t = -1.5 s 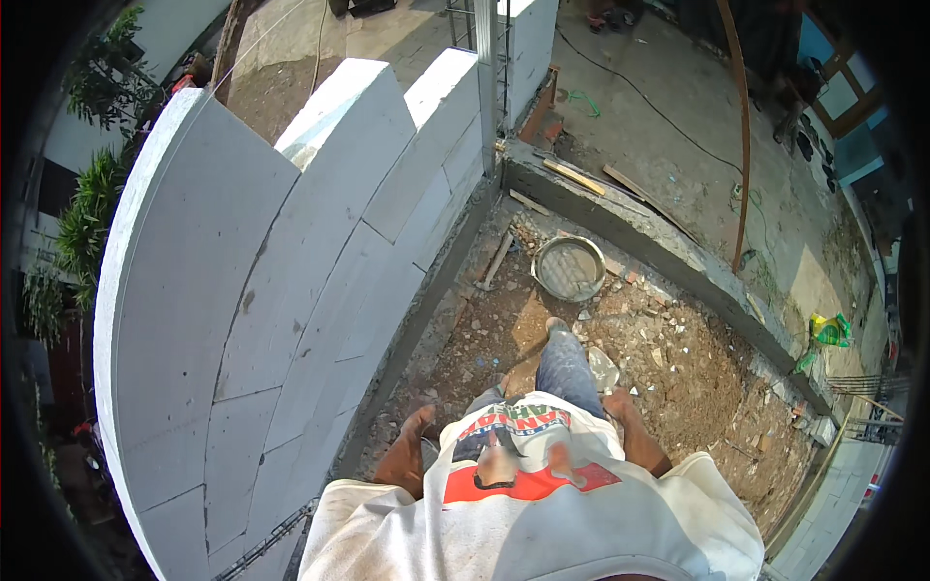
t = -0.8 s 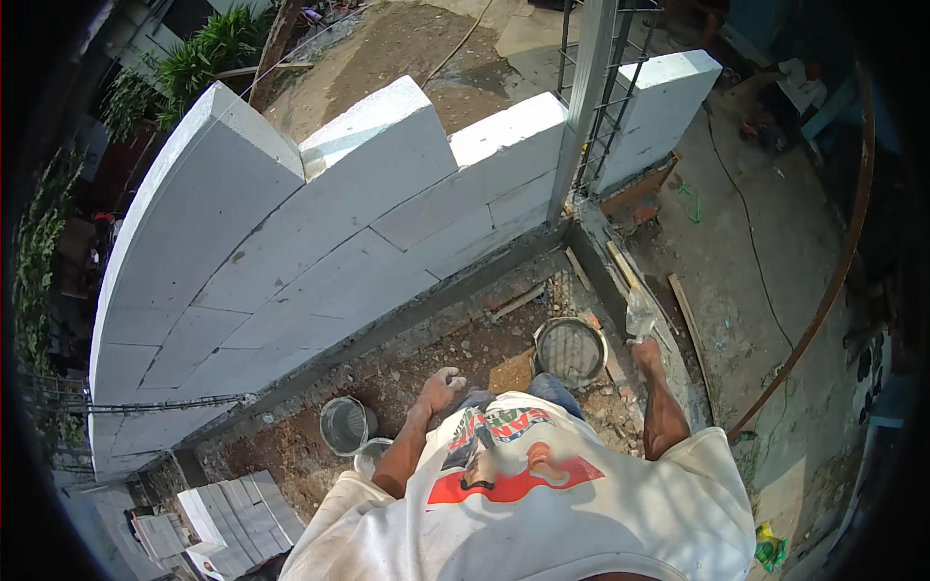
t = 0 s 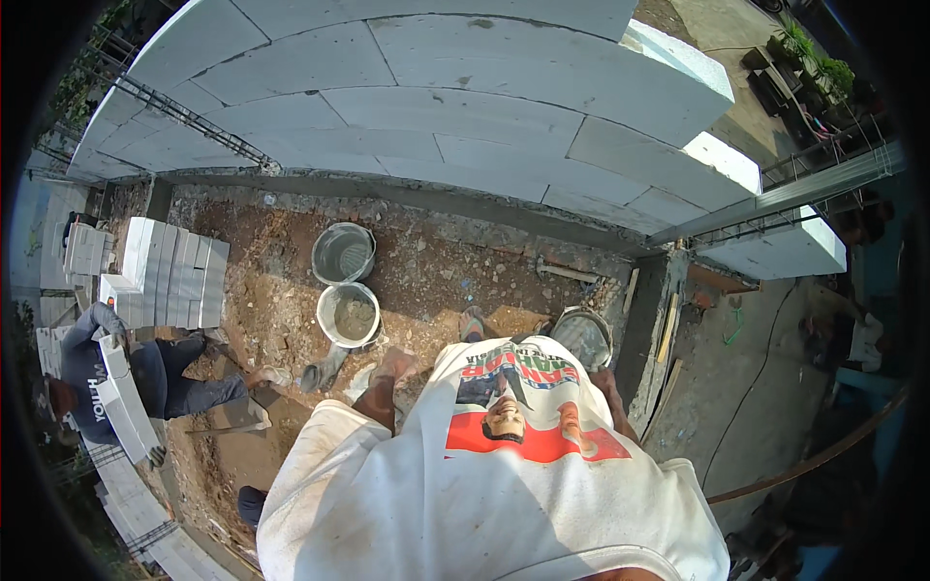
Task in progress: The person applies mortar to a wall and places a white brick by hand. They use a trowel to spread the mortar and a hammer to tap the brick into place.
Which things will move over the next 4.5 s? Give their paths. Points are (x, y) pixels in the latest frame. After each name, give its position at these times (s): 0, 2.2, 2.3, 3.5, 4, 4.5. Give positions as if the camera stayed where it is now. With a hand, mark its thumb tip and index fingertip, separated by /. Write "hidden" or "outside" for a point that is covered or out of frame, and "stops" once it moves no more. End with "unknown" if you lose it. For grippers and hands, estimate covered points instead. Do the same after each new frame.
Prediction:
metal trowel with wooden handle: (593, 353) (582, 369) (581, 372) (493, 368) (507, 373) (791, 297)
left hand: (412, 360)/(408, 361) (476, 287)/(478, 282) (480, 285)/(481, 280) (663, 320)/(665, 312) (505, 234)/(507, 231) (548, 265)/(546, 259)
right hand: (584, 378)/(586, 377) (578, 382)/(575, 388) (574, 386)/(571, 392) (466, 352)/(459, 353) (492, 361)/(481, 364) (779, 293)/(771, 298)

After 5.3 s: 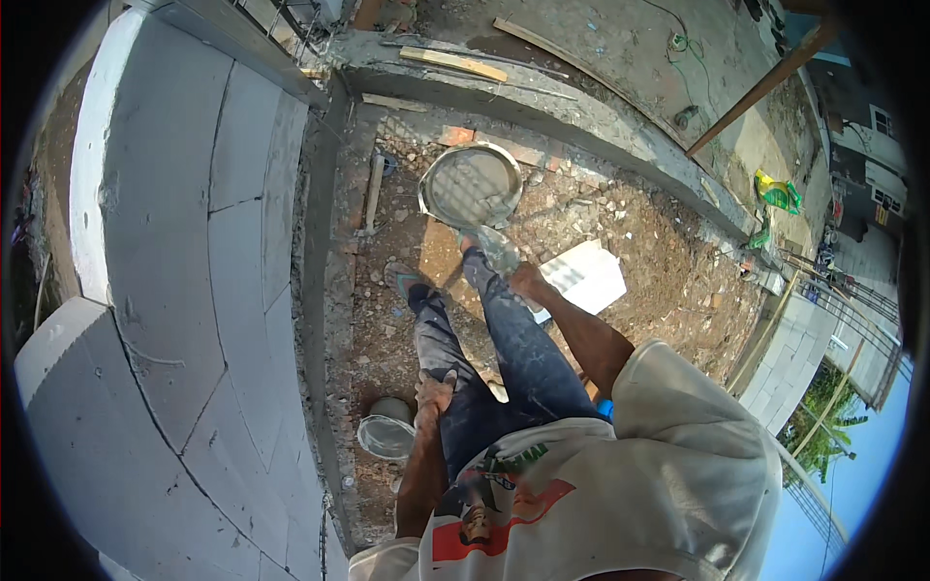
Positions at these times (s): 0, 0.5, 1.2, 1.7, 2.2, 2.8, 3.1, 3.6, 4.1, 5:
metal trowel with wooden handle: (501, 254) (489, 191) (391, 189) (155, 33) (352, 187) (484, 196) (464, 208) (136, 180) (112, 67) (480, 206)
left hand: (458, 373)/(422, 374) (452, 356)/(426, 368) (457, 349)/(433, 361) unknown
right hand: (499, 273)/(508, 280) (501, 205)/(504, 200) (426, 230)/(419, 224) (213, 116)/(208, 79) (400, 236)/(390, 208) (496, 215)/(501, 213) (474, 230)/(476, 233) (242, 180)/(213, 148) (201, 42)/(201, 14) (498, 222)/(497, 226)

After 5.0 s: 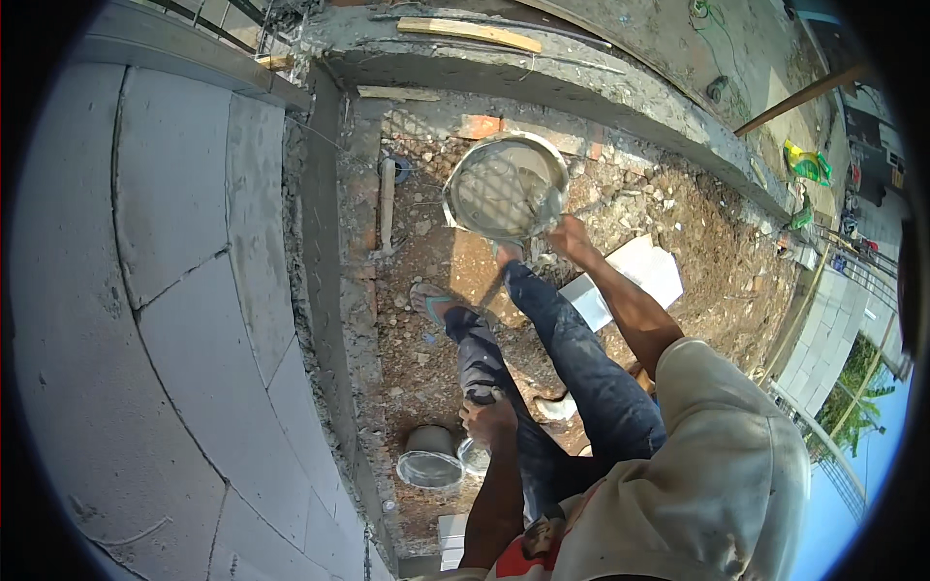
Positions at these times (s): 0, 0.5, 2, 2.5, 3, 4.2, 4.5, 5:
metal trowel with wooden handle: (530, 211) (533, 218) (367, 252) (549, 213) (502, 220) hidden hidden (544, 235)
left hand: (498, 389)/(468, 401) (494, 386)/(460, 395) (441, 435)/(431, 427) (537, 442)/(474, 441) (543, 440)/(485, 442) (491, 429)/(483, 418) (497, 435)/(480, 415) (513, 426)/(470, 402)
right hand: (553, 230)/(553, 235) (545, 249)/(548, 249) (450, 325)/(445, 290) (549, 231)/(554, 235) (519, 242)/(521, 233) unknown

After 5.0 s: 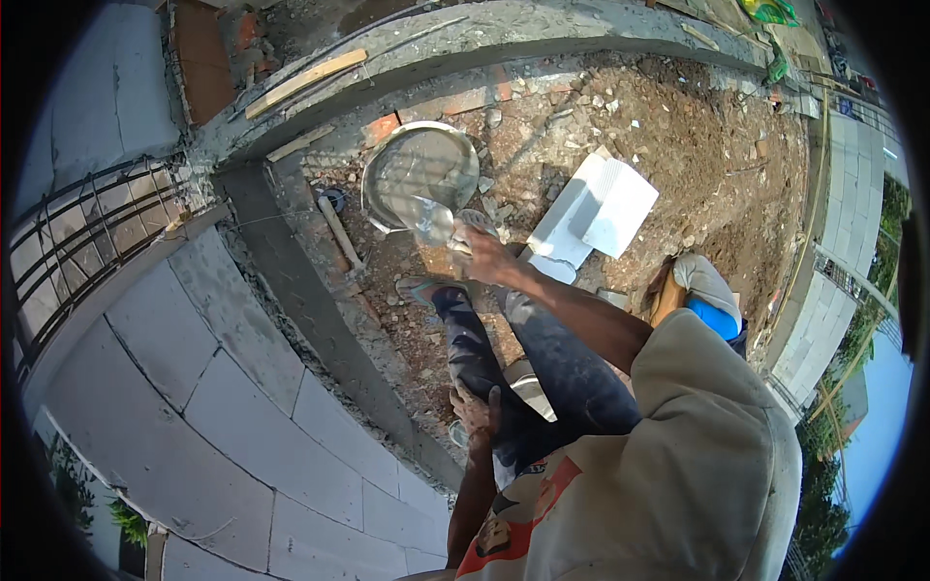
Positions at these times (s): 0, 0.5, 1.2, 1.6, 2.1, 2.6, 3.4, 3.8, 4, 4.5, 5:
metal trowel with wooden handle: (433, 222) (413, 138) (409, 139) (421, 141) (444, 138) stops
short white brick: (616, 206) (616, 206) (616, 206) (616, 206) (620, 201) (612, 209) (573, 231) (406, 406) (362, 489) (357, 497) outside
left hand: (497, 388)/(455, 379) (490, 378)/(451, 370) (485, 379)/(450, 372) (479, 381)/(445, 371) (471, 380)/(439, 368) (459, 381)/(431, 364) (452, 353)/(426, 348) (383, 396)/(397, 359) (370, 420)/(376, 385) (332, 482)/(337, 437) outside/(248, 568)
right hand: (449, 259)/(455, 236) (451, 147)/(447, 128) (448, 144)/(440, 132) (443, 141)/(436, 132) (580, 199)/(604, 188) (617, 210)/(627, 220) (560, 255)/(572, 228) (450, 443)/(441, 379) (431, 521)/(385, 488) (341, 422)/(351, 399) (229, 455)/(248, 419)

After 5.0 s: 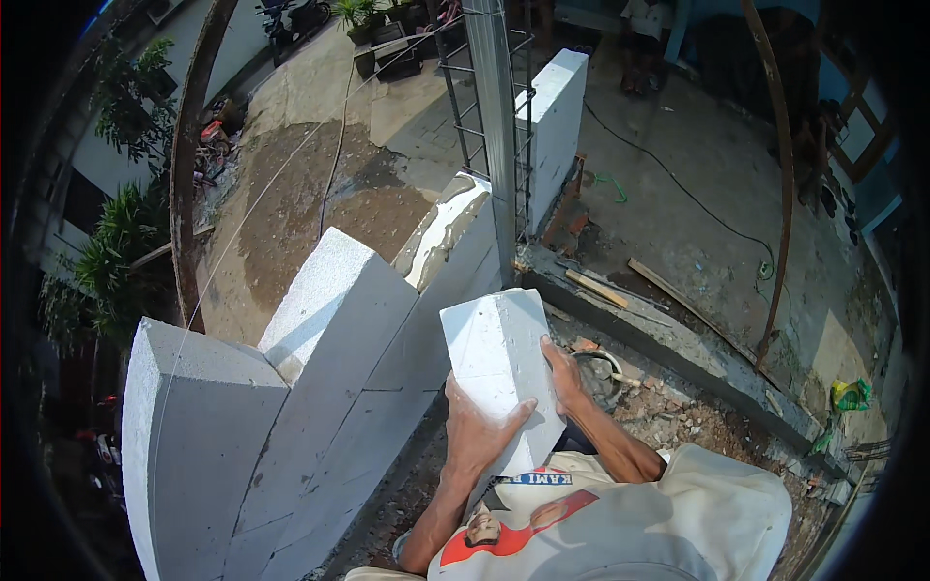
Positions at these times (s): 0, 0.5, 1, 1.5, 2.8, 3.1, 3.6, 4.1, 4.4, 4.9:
short white brick: (501, 375) (438, 187) (386, 133) (370, 132) (426, 196) (424, 201) (423, 203) (429, 194) stops
left hand: (534, 405)/(466, 363) (475, 161)/(358, 158) (393, 94)/(334, 97) (356, 110)/(319, 72) (433, 191)/(402, 141) (430, 194)/(398, 143) (432, 198)/(398, 145) (437, 216)/(388, 155) (412, 270)/(352, 207) (444, 433)/(427, 421)
right hand: (546, 340)/(530, 348) (483, 162)/(453, 192) (432, 138)/(414, 160) (402, 163)/(404, 170) (448, 236)/(460, 243) (446, 239)/(467, 249) (447, 238)/(472, 255) (490, 254)/(503, 272) (525, 308)/(542, 322) (556, 375)/(566, 372)

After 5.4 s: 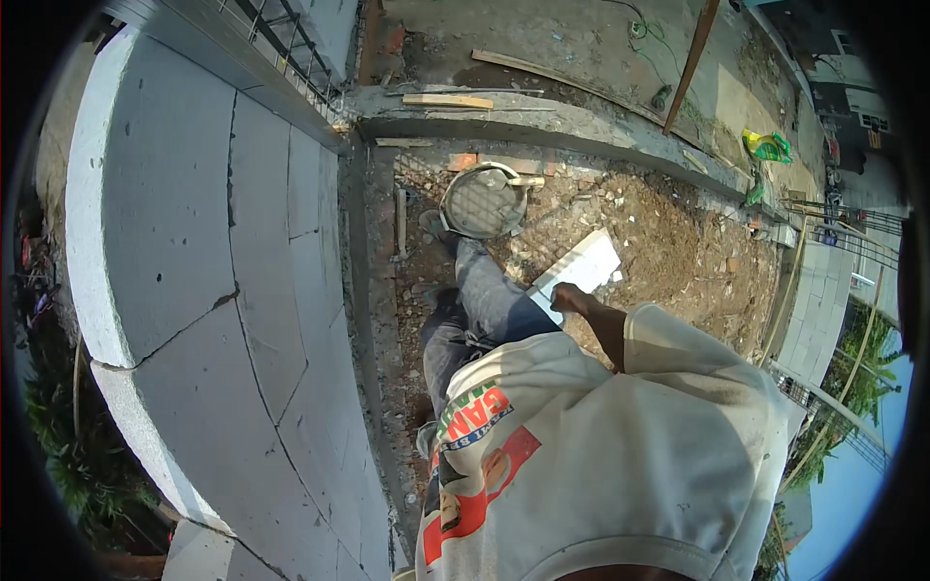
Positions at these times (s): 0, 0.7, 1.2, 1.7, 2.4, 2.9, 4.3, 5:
claw hammer with wooden handle: (401, 225) (401, 225) (391, 244) (463, 323) (436, 178) (369, 171) outside hidden
left hand: (448, 406)/(430, 407) (469, 344)/(443, 363) (471, 342)/(446, 361) (463, 350)/(441, 352) (141, 344)/(75, 370) (157, 322)/(97, 322) (154, 324)/(90, 319) (161, 331)/(89, 320)
right hand: (554, 301)/(557, 300) (407, 256)/(399, 252) (402, 267)/(394, 271) (418, 326)/(407, 317) (440, 225)/(436, 201) (369, 239)/(336, 181) unknown

